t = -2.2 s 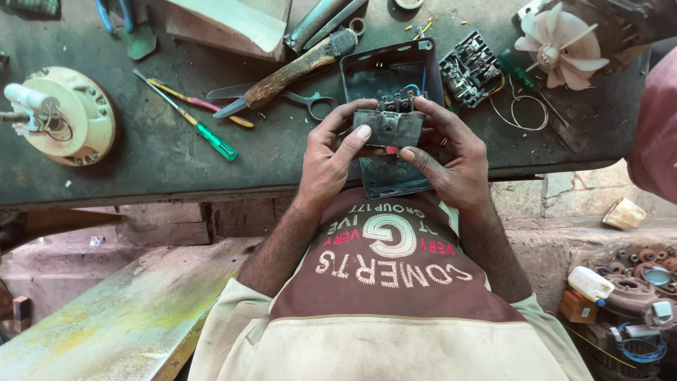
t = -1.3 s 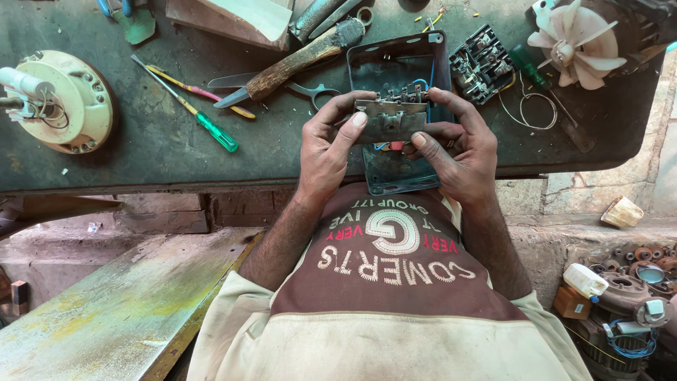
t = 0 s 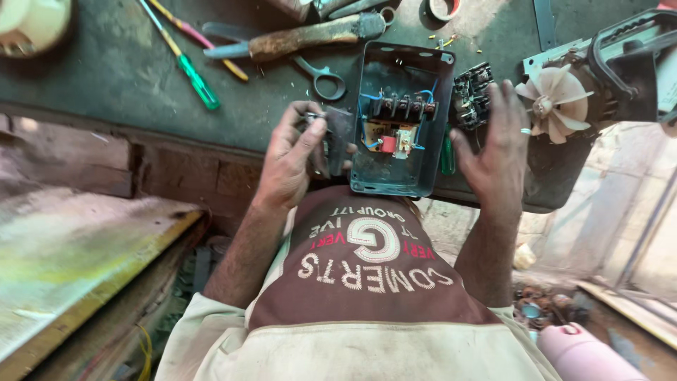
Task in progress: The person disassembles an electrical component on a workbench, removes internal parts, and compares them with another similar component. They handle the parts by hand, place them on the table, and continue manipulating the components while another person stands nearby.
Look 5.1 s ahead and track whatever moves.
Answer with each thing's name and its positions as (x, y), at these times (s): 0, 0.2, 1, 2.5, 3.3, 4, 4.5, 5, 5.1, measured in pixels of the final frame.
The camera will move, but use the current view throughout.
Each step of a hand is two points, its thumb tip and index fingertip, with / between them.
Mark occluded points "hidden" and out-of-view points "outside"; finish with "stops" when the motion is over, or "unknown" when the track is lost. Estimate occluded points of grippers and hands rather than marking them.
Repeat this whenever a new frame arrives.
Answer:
grey metal contactor part: (331, 142) (323, 146) outside outside hidden hidden hidden hidden hidden
black contactor block with terminals: (473, 95) (476, 97) outside outside stops
left hand: (317, 123)/(319, 116) (305, 129)/(308, 122) outside outside (201, 144)/(181, 134) (315, 128)/(304, 115) (314, 130)/(303, 117) (320, 119)/(314, 106) (321, 118)/(312, 107)
right hand: (451, 133)/(491, 83) (459, 129)/(485, 85) outside (213, 92)/(187, 51) (506, 118)/(511, 100) (437, 130)/(451, 108) (433, 125)/(444, 104) (428, 127)/(448, 95) (429, 128)/(447, 97)

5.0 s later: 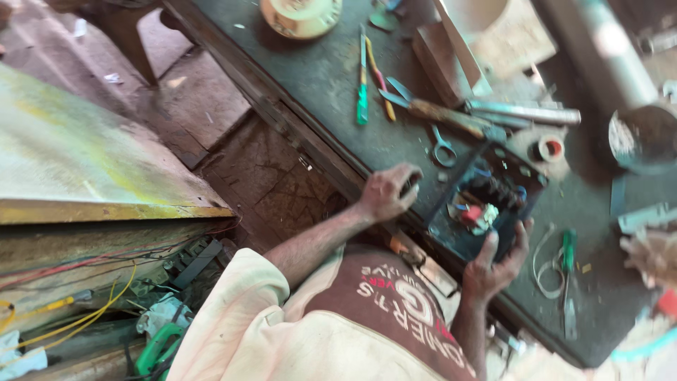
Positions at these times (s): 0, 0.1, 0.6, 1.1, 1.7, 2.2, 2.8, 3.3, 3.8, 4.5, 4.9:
left hand: (415, 184)/(417, 174) (420, 183)/(421, 172) (423, 197)/(429, 187) (429, 191)/(433, 180) (481, 265)/(493, 268) (520, 310)/(554, 320) (598, 273)/(661, 284) (555, 228)/(619, 232) (343, 178)/(346, 160) (305, 188)/(292, 185) (314, 194)/(306, 198)
right hand: (494, 232)/(518, 220) (491, 235)/(514, 223) (485, 244)/(509, 231) (483, 247)/(504, 234) (482, 248)/(501, 235) (479, 249)/(496, 235) (477, 237)/(498, 223) (570, 242)/(604, 225) outside outside (527, 222)/(564, 207)

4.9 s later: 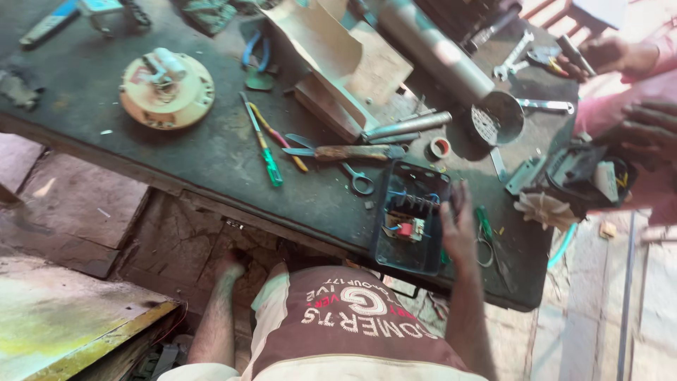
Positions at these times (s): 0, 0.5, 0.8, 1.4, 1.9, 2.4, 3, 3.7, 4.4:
open black starter box with wiring: (411, 218) (411, 218) (411, 218) (387, 218) (374, 221) (383, 204) (386, 198) (388, 212) (398, 215)
left hand: (255, 256)/(248, 263) (257, 280)/(249, 278) (247, 301)/(242, 301) (242, 281)/(237, 282) (237, 335)/(230, 338) (243, 314)/(238, 316) (247, 337)/(242, 338) (247, 339)/(245, 342) (245, 325)/(240, 328)
right hand: (443, 209)/(463, 183) (442, 218)/(452, 199) (459, 221)/(467, 205) (444, 230)/(451, 220) (444, 215)/(445, 192) (438, 198)/(442, 179) (444, 204)/(455, 189) (446, 208)/(453, 191) (448, 198)/(451, 185)

